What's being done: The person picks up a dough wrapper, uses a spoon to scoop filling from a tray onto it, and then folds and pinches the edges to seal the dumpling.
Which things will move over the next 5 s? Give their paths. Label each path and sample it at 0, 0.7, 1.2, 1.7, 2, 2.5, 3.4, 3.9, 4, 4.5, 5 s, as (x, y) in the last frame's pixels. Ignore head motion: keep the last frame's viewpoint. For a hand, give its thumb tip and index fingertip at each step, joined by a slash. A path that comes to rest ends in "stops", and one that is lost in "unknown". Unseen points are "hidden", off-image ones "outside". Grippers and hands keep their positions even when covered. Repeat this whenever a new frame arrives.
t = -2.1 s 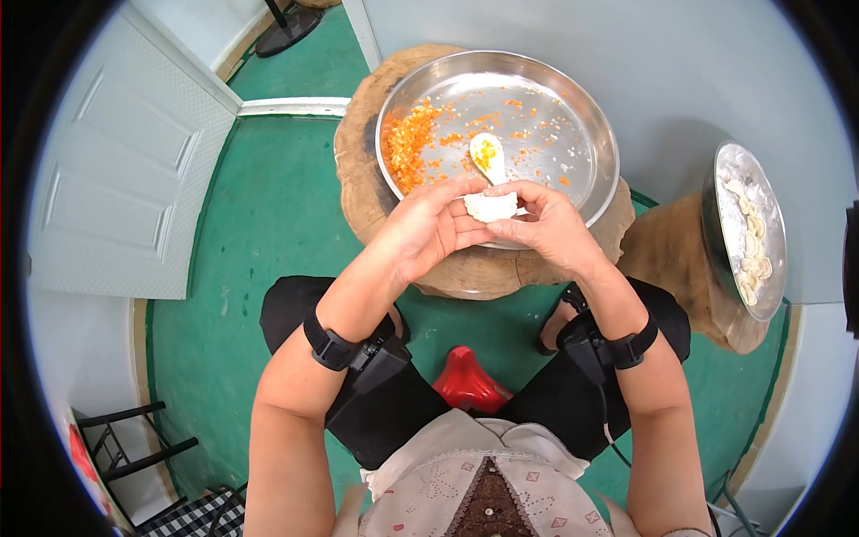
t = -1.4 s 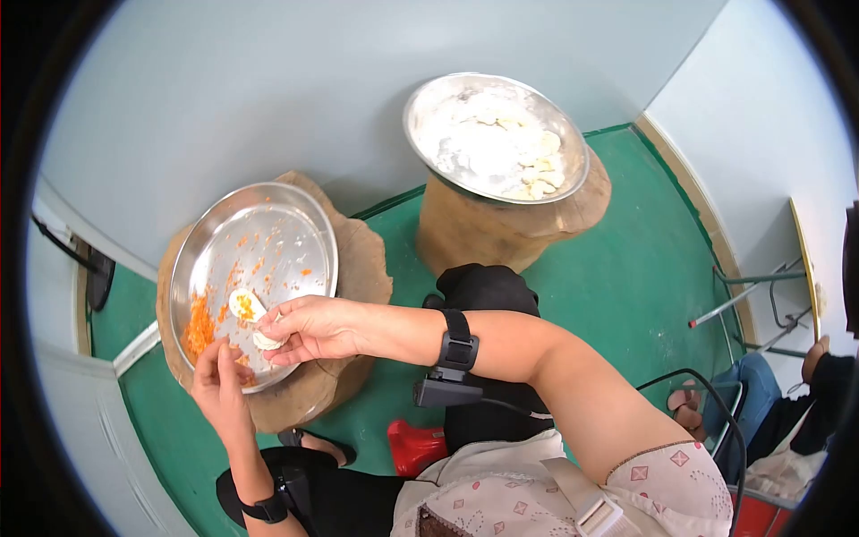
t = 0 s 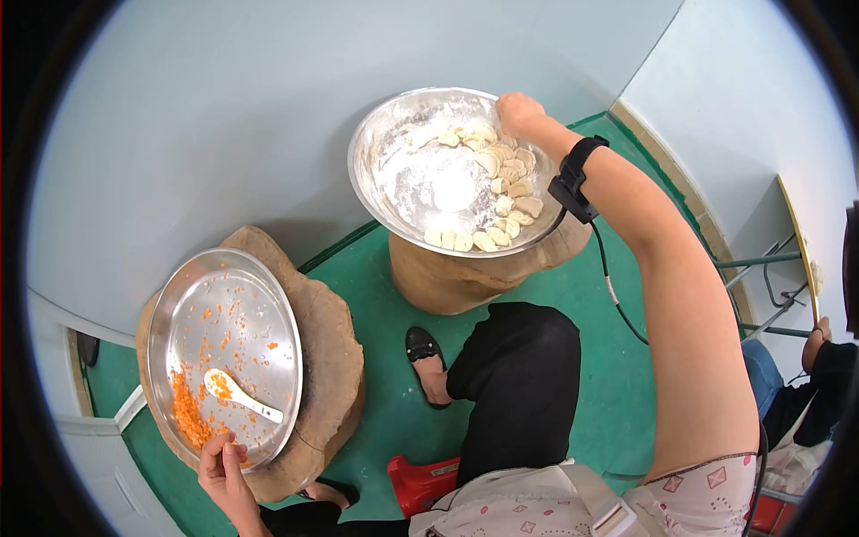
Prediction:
white ceramic spoon: (238, 395) (238, 395) (238, 395) (238, 395) (238, 395) (238, 395) (234, 390) (225, 436) (227, 451) (204, 438) (204, 422)
round dough wrapper: hidden (455, 187) (454, 190) (454, 191) (450, 176) (265, 384) (174, 453) (181, 455) stops
left hand: (226, 443)/(229, 438) (228, 460)/(229, 452) (234, 462)/(234, 453) (242, 456)/(239, 447) (241, 458)/(239, 451) (197, 437)/(222, 417) (160, 452)/(165, 439) (165, 455)/(171, 440) (168, 453)/(172, 438) (171, 458)/(174, 443) (172, 462)/(175, 447)
right hand: (508, 123)/(504, 115) (457, 173)/(455, 160) (452, 192)/(445, 171) (451, 186)/(448, 173) (441, 164)/(444, 159) (242, 370)/(247, 367) (262, 416)/(266, 396) (219, 440)/(222, 433) (220, 454)/(224, 450) (191, 432)/(199, 436) (193, 420)/(198, 414)

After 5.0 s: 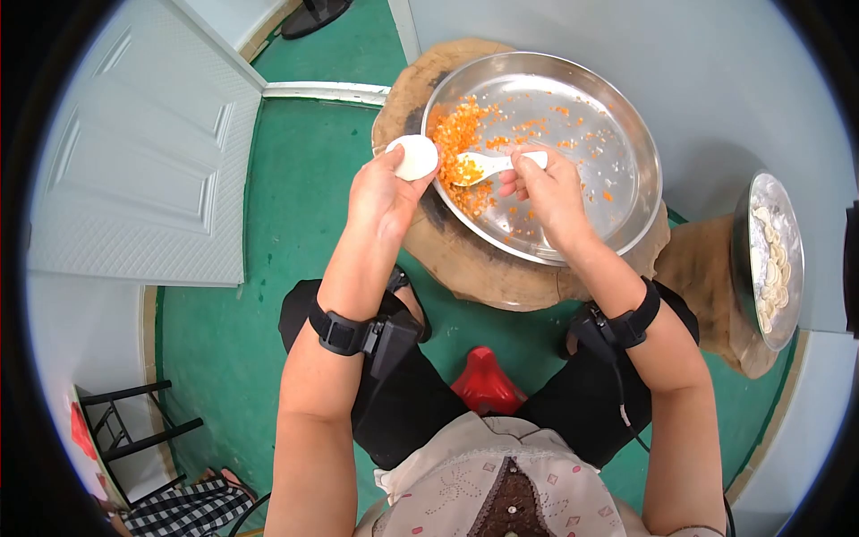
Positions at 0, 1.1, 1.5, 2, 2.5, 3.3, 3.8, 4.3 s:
white ceramic spoon: (494, 165) (553, 159) (562, 173) (554, 177) (569, 159) (575, 157) stops
round dough wrapper: (413, 157) (489, 173) (515, 177) (513, 175) (508, 173) (509, 180) stops
left hand: (398, 147)/(411, 142) (474, 152)/(486, 147) (505, 163)/(510, 156) (501, 157)/(506, 150) (503, 159)/(502, 148) (508, 165)/(510, 151) (509, 171)/(513, 155) (503, 168)/(506, 155)
right hand: (517, 155)/(511, 156) (599, 154)/(586, 154) (573, 180)/(573, 169) (565, 189)/(566, 172) (595, 163)/(594, 156) (605, 158)/(601, 152) stops

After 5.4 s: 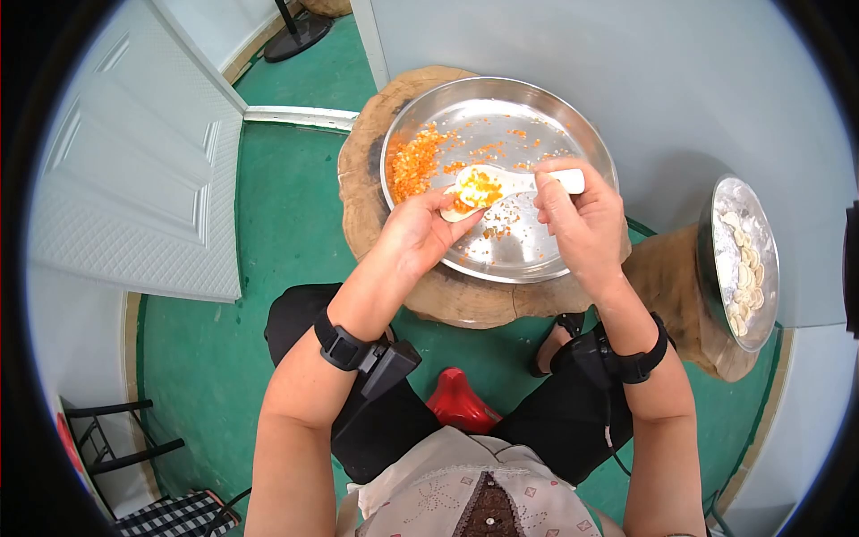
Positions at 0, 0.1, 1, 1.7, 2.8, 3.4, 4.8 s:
white ceramic spoon: (515, 183) (512, 186) (519, 217) (509, 207) stops
round dough wrapper: (460, 204) (460, 205) (483, 231) (485, 245) (488, 247) (490, 236) (487, 253)
left hand: (451, 195)/(462, 184) (450, 195)/(461, 185) (476, 225)/(495, 214) (483, 236)/(506, 227) (489, 236)/(512, 223) (477, 230)/(503, 214) (491, 243)/(512, 225)
right hand: (543, 180)/(538, 173) (538, 181)/(532, 176) (541, 242)/(543, 229) (505, 260)/(505, 254) (505, 246)/(504, 235) (509, 245)/(518, 230) (506, 257)/(499, 238)

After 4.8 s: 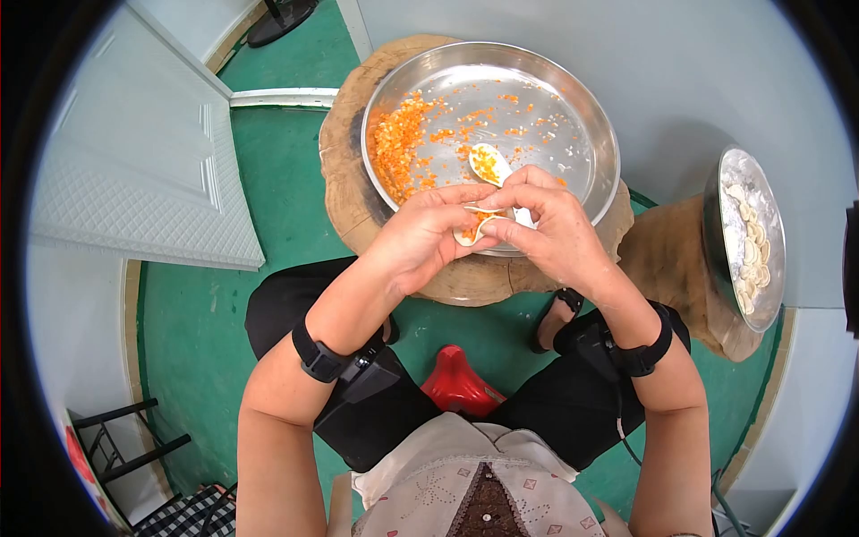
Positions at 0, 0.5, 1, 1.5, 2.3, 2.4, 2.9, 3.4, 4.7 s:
left hand: (480, 213)/(504, 193) (475, 212)/(502, 198) (473, 207)/(499, 192) (476, 209)/(499, 195) (474, 207)/(498, 194) (475, 208)/(499, 195) (471, 203)/(498, 191) (478, 208)/(500, 189) (460, 208)/(499, 184)
right hand: (497, 228)/(489, 207) (493, 221)/(491, 215) (493, 224)/(483, 198) (493, 220)/(489, 214) (499, 221)/(493, 206) (499, 220)/(497, 211) (492, 222)/(484, 195) (491, 221)/(486, 207) (520, 216)/(515, 204)

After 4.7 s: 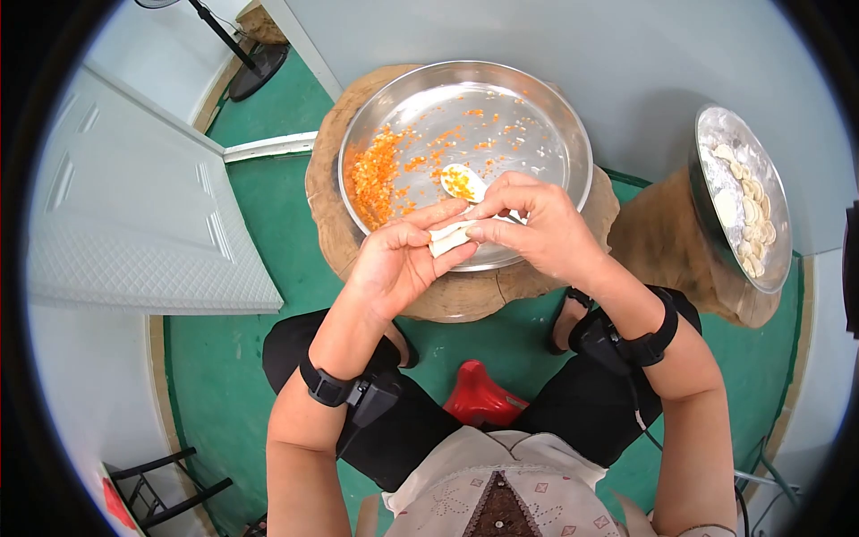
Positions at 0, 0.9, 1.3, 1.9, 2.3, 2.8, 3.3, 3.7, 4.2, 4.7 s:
right hand: (480, 230)/(474, 220) (470, 229)/(469, 225) (478, 228)/(471, 218) (478, 213)/(468, 200) (471, 228)/(468, 220) (479, 213)/(469, 214) (484, 215)/(479, 210) (476, 219)/(462, 213) (481, 204)/(470, 197) (483, 224)/(477, 213)

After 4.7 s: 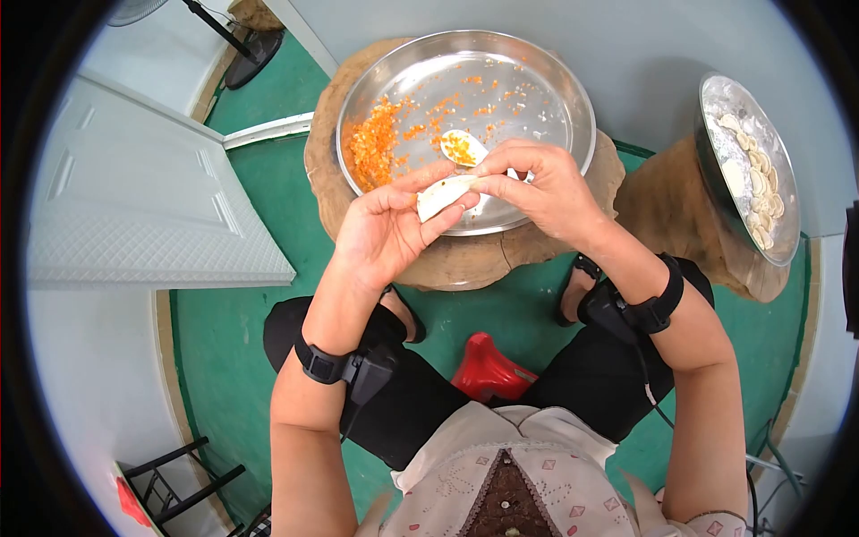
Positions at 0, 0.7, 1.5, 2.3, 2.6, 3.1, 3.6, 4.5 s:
round dough wrapper: (444, 196) (448, 202) (454, 141) (463, 129) (437, 148) (442, 161) (440, 166) (440, 169)
left hand: (408, 194)/(450, 165) (420, 196)/(456, 170) (472, 164)/(474, 157) (431, 175)/(420, 150) (465, 173)/(463, 146) (457, 180)/(457, 160) (461, 183)/(462, 159) (457, 185)/(459, 175)
right hand: (483, 183)/(477, 172) (479, 181)/(463, 157) (473, 138)/(468, 136) (477, 122)/(473, 120) (458, 145)/(454, 140) (448, 169)/(444, 149) (453, 167)/(449, 157) (450, 173)/(446, 163)

